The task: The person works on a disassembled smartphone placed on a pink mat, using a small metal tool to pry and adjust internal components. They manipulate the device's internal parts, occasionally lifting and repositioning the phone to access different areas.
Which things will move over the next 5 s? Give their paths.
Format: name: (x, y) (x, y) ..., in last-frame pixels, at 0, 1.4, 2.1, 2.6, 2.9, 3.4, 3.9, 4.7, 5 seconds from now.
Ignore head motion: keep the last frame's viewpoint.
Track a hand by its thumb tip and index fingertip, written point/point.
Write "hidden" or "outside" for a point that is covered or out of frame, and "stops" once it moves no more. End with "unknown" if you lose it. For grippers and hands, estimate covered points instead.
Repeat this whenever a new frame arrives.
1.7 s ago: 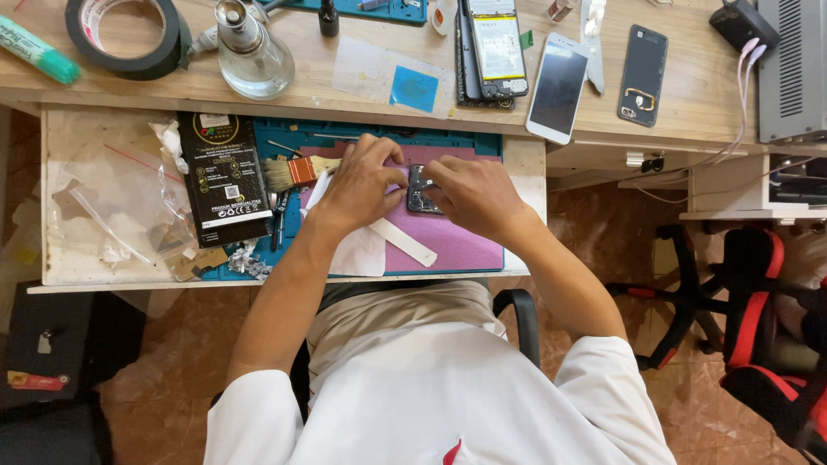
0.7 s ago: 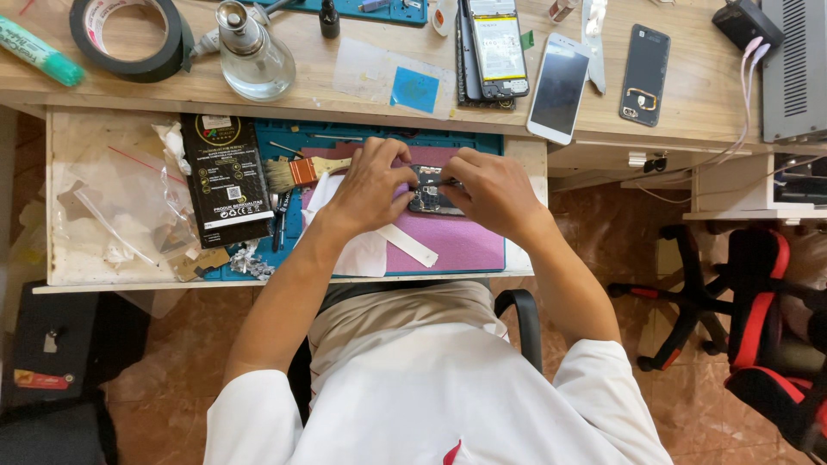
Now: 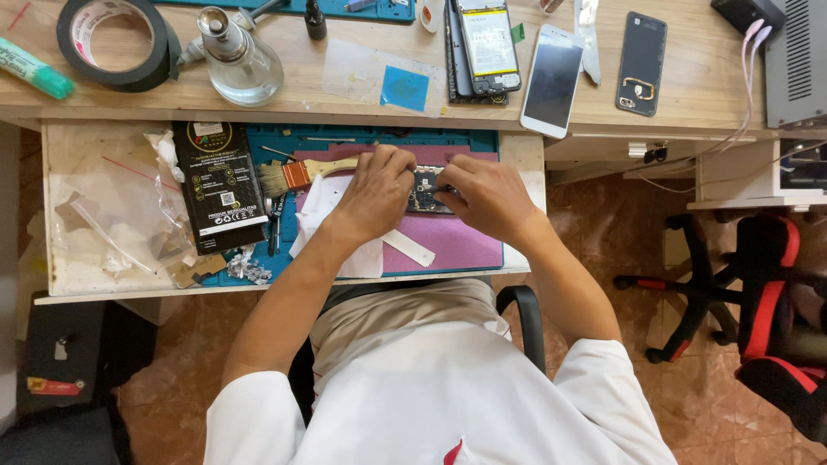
thin metal tweezers: (438, 189) (422, 195) (424, 191) (424, 190) (419, 190) (422, 186) (431, 186) (450, 182) (453, 181)
left hand: (406, 192)/(405, 191) (384, 166)/(385, 160) (386, 154)/(390, 142) (397, 177)/(398, 176) (394, 176)/(398, 177) (400, 184)/(400, 183) (401, 187)/(402, 185) (406, 196)/(408, 194) (411, 195)/(410, 194)
right hand: (441, 191)/(443, 186) (422, 200)/(417, 174) (433, 191)/(421, 174) (433, 188)/(418, 176) (424, 192)/(415, 169) (434, 183)/(432, 173) (435, 191)/(434, 181) (455, 181)/(455, 178) (458, 182)/(458, 178)

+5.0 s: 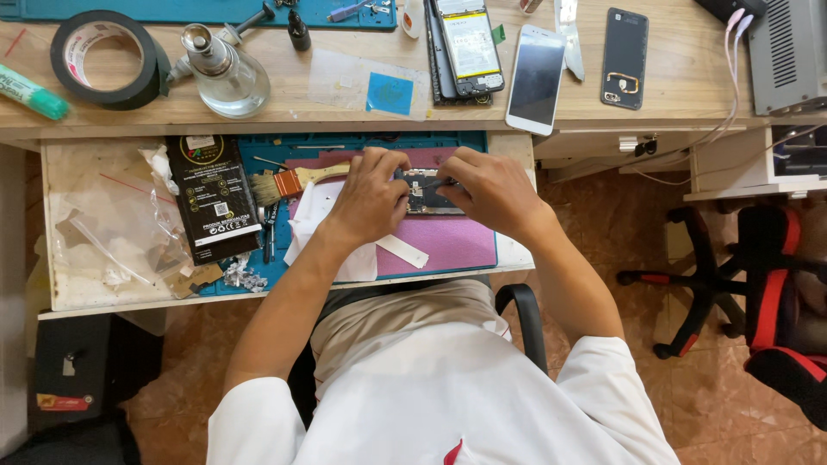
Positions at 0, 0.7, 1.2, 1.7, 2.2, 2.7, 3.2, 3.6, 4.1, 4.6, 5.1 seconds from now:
thin metal tweezers: (441, 182) (438, 185) (439, 184) (422, 191) (425, 187) (428, 188) (424, 188) (427, 184) (430, 183) (435, 185) (440, 183)
left hand: (402, 199)/(401, 197) (399, 195)/(400, 192) (373, 180)/(370, 180) (377, 179)/(375, 178) (381, 173)/(377, 173) (374, 168)/(380, 164) (405, 197)/(416, 182) stops
right hand: (446, 183)/(445, 179) (444, 188)/(447, 185) (443, 186)/(446, 184) (427, 190)/(426, 178) (436, 180)/(427, 168) (436, 184)/(422, 168) (428, 185)/(412, 160) (435, 183)/(417, 164) (442, 182)/(420, 162) (436, 195)/(420, 161) (448, 185)/(444, 178)

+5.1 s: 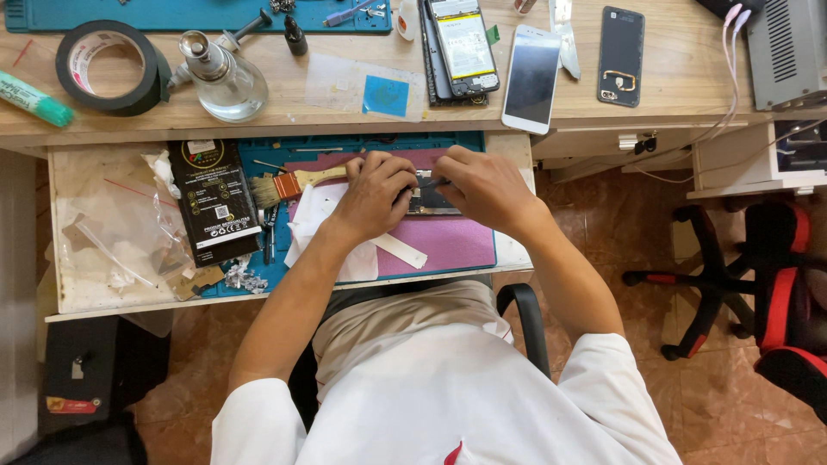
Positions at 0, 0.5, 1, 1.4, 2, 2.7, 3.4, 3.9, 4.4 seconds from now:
thin metal tweezers: (437, 183) (452, 178) (460, 177) (458, 177) (457, 179) (452, 190) (446, 215) (435, 214) (416, 215)
left hand: (408, 195)/(414, 188) (410, 196)/(415, 191) (412, 190)/(414, 185) (414, 187)/(412, 186) (417, 190)/(419, 191) (379, 172)/(375, 173) (379, 176)/(376, 172) (378, 170)/(378, 166) (382, 174)/(383, 167)
right hand: (444, 185)/(440, 178) (460, 179)/(455, 173) (467, 180)/(462, 172) (466, 181)/(461, 177) (465, 182)/(459, 175) (453, 192)/(451, 186) (441, 213)/(442, 211) (433, 215)/(430, 211) (416, 214)/(414, 208)

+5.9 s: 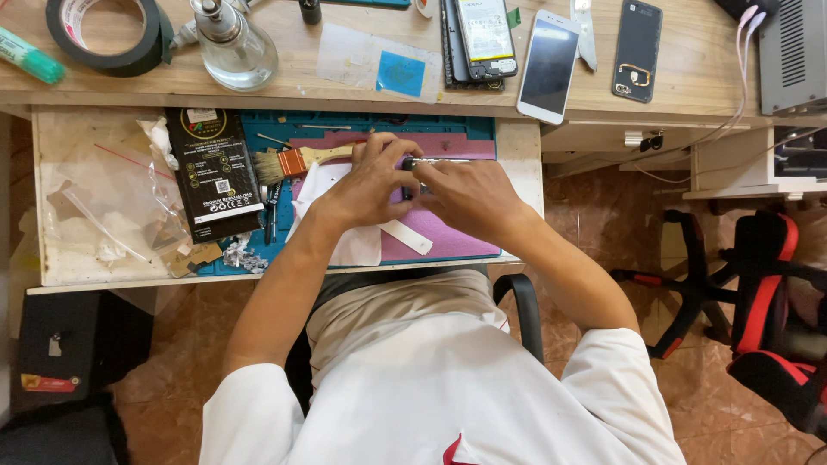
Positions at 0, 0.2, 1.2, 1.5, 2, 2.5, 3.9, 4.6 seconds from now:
thin metal tweezers: (424, 189) (427, 194) (430, 190) (432, 194) (453, 190) (462, 189) (447, 198) (446, 198)
left hand: (408, 205)/(413, 197) (409, 206)/(410, 194) (408, 207)/(408, 194) (408, 207)/(408, 196) (411, 208)/(411, 201) (412, 204)/(414, 202) (398, 187)/(399, 173) (399, 192)/(400, 172)
right hand: (426, 195)/(420, 172) (426, 205)/(412, 171) (436, 197)/(435, 181) (436, 200)/(437, 194) (456, 193)/(459, 187) (463, 191)/(466, 186) (445, 199)/(443, 196) (444, 199)/(444, 197)

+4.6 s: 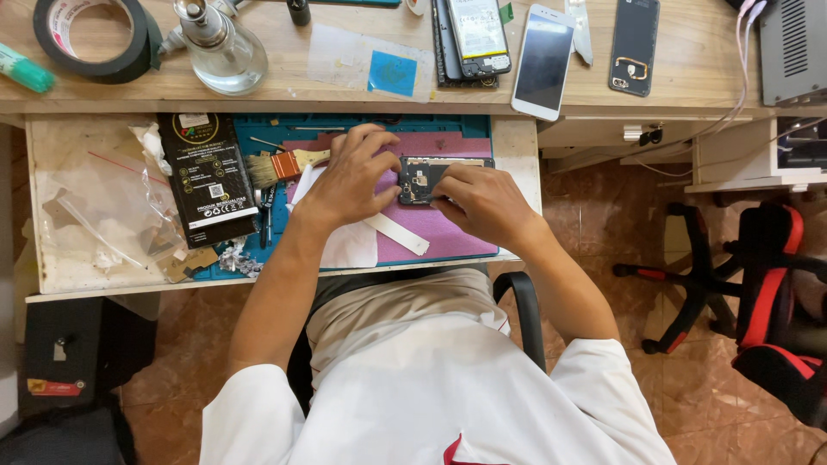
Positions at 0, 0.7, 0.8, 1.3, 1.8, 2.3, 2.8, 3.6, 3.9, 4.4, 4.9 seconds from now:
thin metal tweezers: (441, 198) (419, 197) (413, 191) (423, 197) (433, 194) (424, 191) (422, 191) hidden hidden hidden hidden
right hand: (439, 198)/(439, 196) (427, 195)/(401, 182) (419, 193)/(421, 178) (427, 199)/(409, 180) (434, 196)/(434, 193) (423, 192)/(428, 191) (425, 193)/(428, 192) (412, 191)/(401, 191) (407, 189)/(384, 175) stops

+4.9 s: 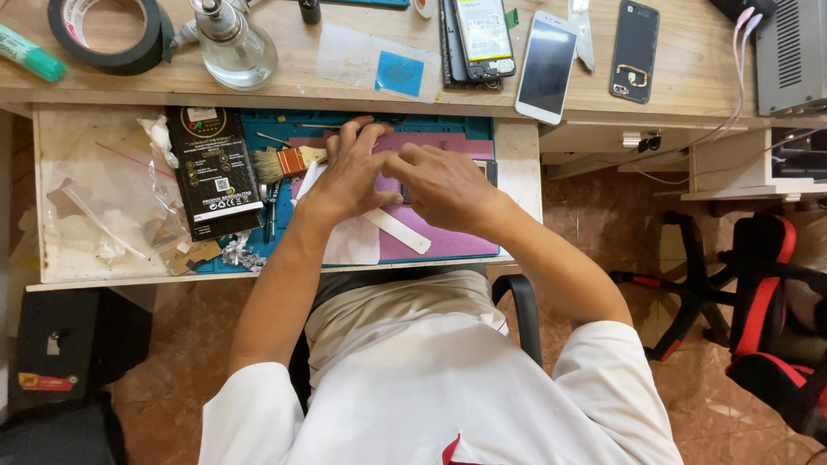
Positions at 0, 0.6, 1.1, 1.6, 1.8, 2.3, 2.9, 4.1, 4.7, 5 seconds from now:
thin metal tweezers: hidden (414, 183) (417, 182) (423, 189) (423, 188) (427, 184) (474, 174) (478, 178) (442, 197) (440, 198)
left hand: (393, 199)/(394, 171) (395, 202)/(398, 165) (396, 203)/(397, 163) (397, 202)/(397, 163) (396, 202)/(396, 165) (395, 203)/(392, 174) (399, 200)/(402, 192) stops
right hand: (410, 192)/(390, 167) (419, 186)/(419, 169) (421, 186)/(417, 173) (421, 197)/(409, 173) (423, 198)/(409, 173) (429, 189)/(426, 180) (471, 177)/(475, 170) (486, 179)/(489, 172) (434, 193)/(436, 189) (434, 194)/(434, 190)

